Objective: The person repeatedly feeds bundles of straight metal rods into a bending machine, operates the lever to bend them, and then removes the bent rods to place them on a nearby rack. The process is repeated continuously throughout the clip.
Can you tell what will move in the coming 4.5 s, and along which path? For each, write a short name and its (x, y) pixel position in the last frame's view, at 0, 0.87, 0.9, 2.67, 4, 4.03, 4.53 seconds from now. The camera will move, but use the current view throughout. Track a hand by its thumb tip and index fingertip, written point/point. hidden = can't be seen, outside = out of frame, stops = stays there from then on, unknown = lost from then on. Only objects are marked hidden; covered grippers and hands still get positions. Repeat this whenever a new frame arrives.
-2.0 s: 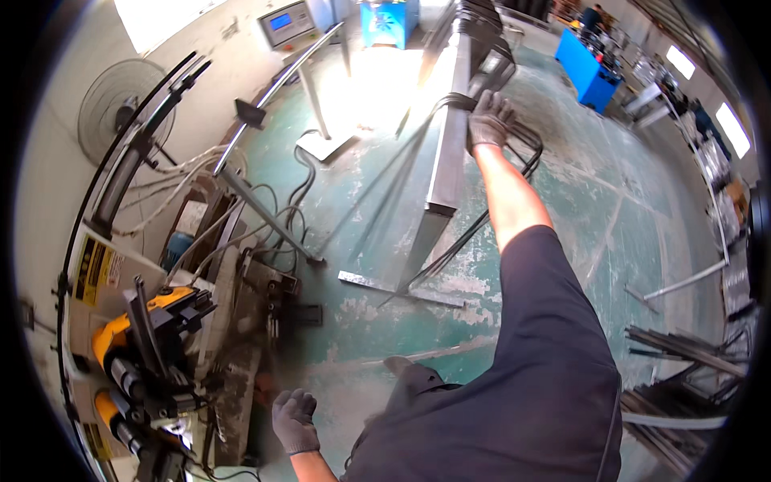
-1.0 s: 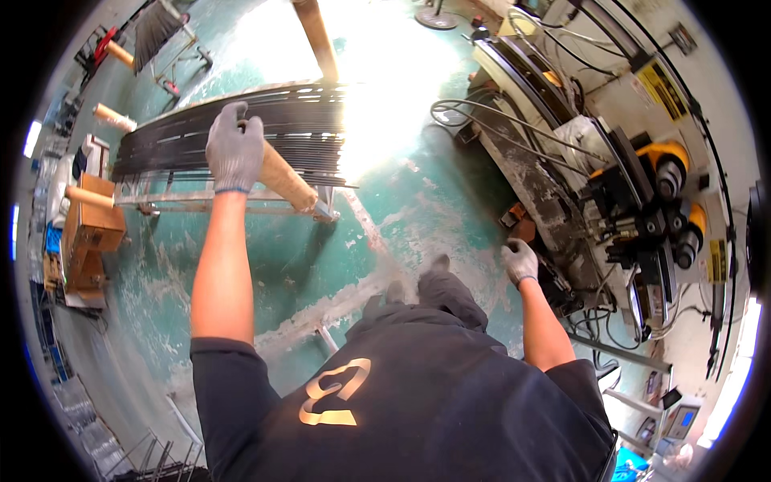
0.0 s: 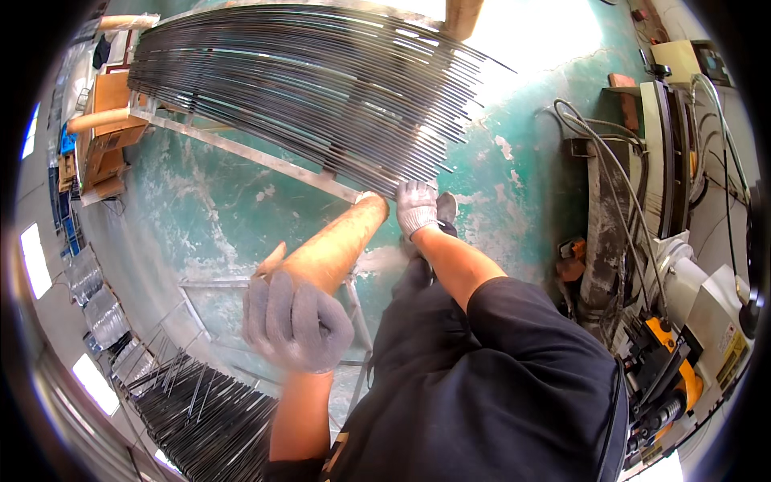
bundle of dark metal rods: (271, 136) (308, 156) (322, 162) (623, 359) (637, 402) stops
left hand: (292, 295)/(304, 283) (413, 345)/(420, 348) (422, 334)/(427, 332) (692, 292)/(693, 285) (719, 240)/(713, 247) (717, 242)/(712, 249) (721, 233)/(719, 242)
right hand: (404, 197)/(406, 187) (521, 268)/(531, 266) (533, 282)/(543, 281) (582, 400)/(590, 393) (631, 415)/(635, 407) stops

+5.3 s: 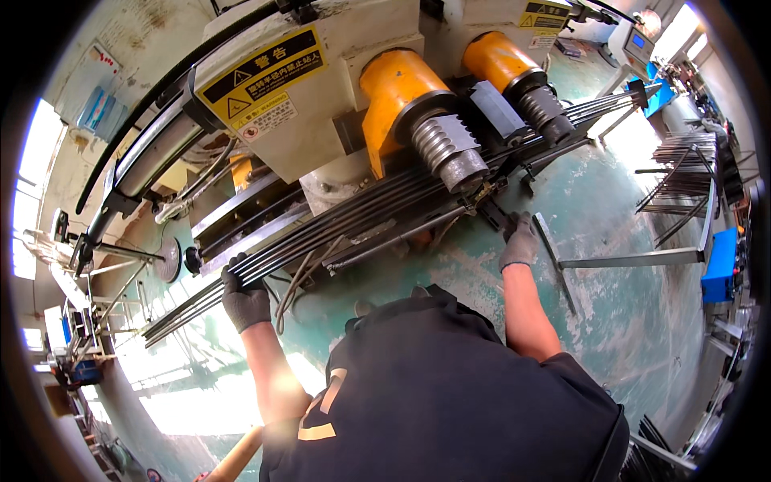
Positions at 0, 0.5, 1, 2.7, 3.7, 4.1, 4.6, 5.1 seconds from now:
bundle of dark metal rods: (482, 171) (483, 165) (460, 166) (434, 171) (493, 167) (493, 153) stops
left hand: (222, 270)/(230, 260) (272, 246)/(289, 232) (199, 313)/(210, 291) (150, 340)/(155, 325) (150, 333)/(151, 316) (170, 354)/(176, 340) (301, 309)/(300, 309) (311, 298)/(312, 296)
right hand: (528, 212)/(515, 212) (501, 210)/(493, 212) (495, 248)/(489, 257) (449, 300)/(448, 310) (425, 301)/(430, 311) (435, 290)/(440, 297) (454, 242)/(455, 234) (472, 284)/(476, 288)

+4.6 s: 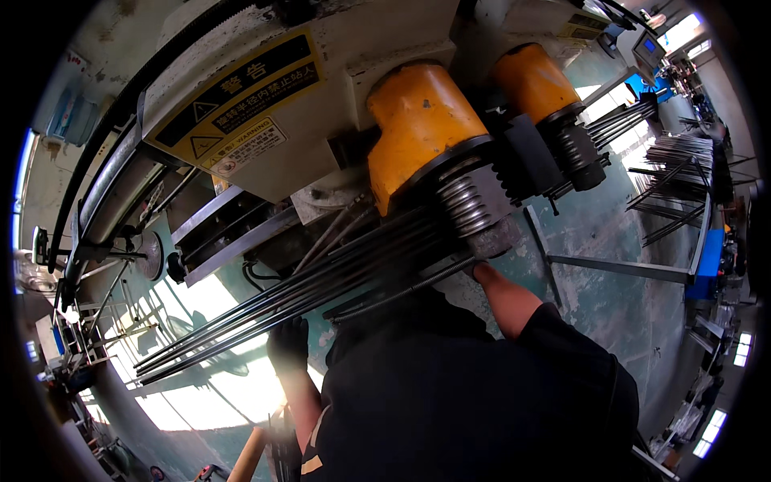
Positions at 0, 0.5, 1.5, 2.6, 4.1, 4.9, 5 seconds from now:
bundle of dark metal rods: (512, 195) (512, 195) (515, 181) (522, 151) (508, 159) (545, 217) (541, 209)
left hand: (295, 329)/(295, 329) (304, 313)/(303, 309) (193, 341)/(187, 320) (656, 94)/(608, 46) (671, 78)/outside outside outside
right hand: (447, 247)/(448, 237) (467, 294)/(470, 296) (523, 171)/(507, 164) (506, 147)/(516, 152) (504, 143)/(513, 144) (488, 172)/(487, 163) (487, 163)/(482, 153)

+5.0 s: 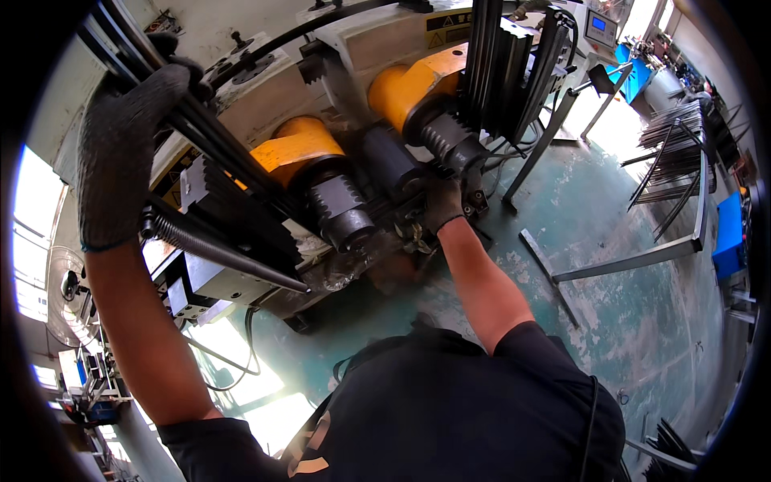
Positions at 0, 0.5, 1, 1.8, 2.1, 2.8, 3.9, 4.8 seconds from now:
bundle of dark metal rods: (412, 202) (419, 198) (455, 215) (706, 281) (707, 245) (692, 216) hidden hidden
left hand: (180, 82)/(179, 61) (163, 83)/(160, 68) (94, 180)/(98, 148) (525, 324)/(527, 314) (574, 287)/(568, 275) (498, 383)/(487, 379) outside outside
right hand: (413, 186)/(408, 178) (411, 173)/(410, 170) (439, 189)/(434, 187) (705, 254)/(706, 256) (702, 226)/(702, 225) (578, 308)/(577, 302) (365, 480)/(351, 480) outside/(349, 481)

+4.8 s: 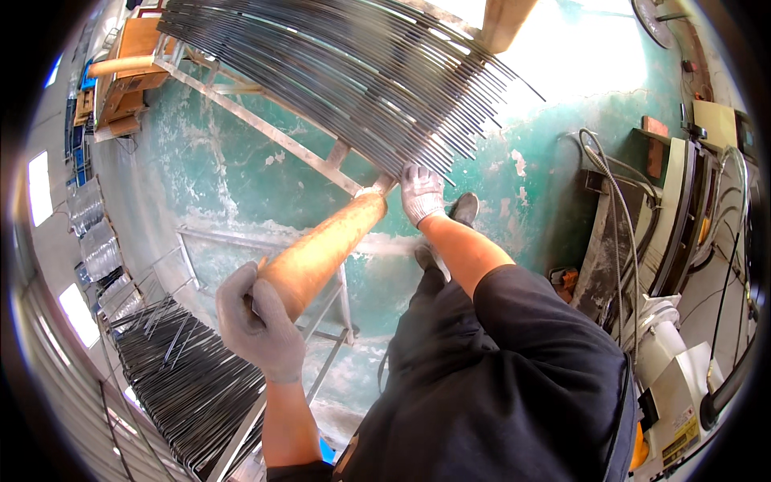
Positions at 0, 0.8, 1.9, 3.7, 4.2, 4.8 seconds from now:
bundle of dark metal rods: (289, 102) (289, 100) (425, 266) (583, 458) (583, 445) (583, 439)
left hand: (257, 285)/(254, 269) (274, 297)/(272, 286) (411, 218)/(408, 221) (693, 343)/(685, 348) (672, 378)/(666, 379) (704, 319)/(701, 322)
right hand: (409, 182)/(410, 170) (417, 194)/(422, 184) (541, 382)/(541, 388) (576, 465)/(579, 460) (578, 445)/(580, 434) (577, 447)/(578, 437)

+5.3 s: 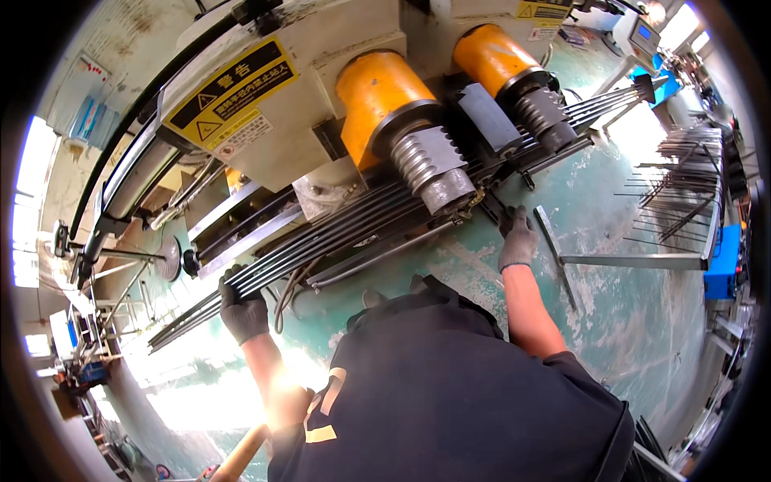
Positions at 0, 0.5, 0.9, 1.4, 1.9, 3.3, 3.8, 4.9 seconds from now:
bundle of dark metal rods: (482, 178) (482, 166) (469, 163) (201, 303) (207, 299) (486, 157) (486, 157) (489, 173)
left hand: (221, 285)/(222, 275) (250, 266)/(261, 252) (249, 290)/(247, 276) (156, 344)/(157, 333) (151, 343)/(155, 329) (303, 307)/(310, 305) (239, 302)/(250, 290) outside
right hand: (524, 205)/(511, 208) (495, 208)/(487, 211) (480, 229)/(476, 238) (466, 296)/(468, 305) (445, 305)/(451, 310) (471, 298)/(475, 301) (494, 211)/(493, 207) (490, 119)/(493, 114)

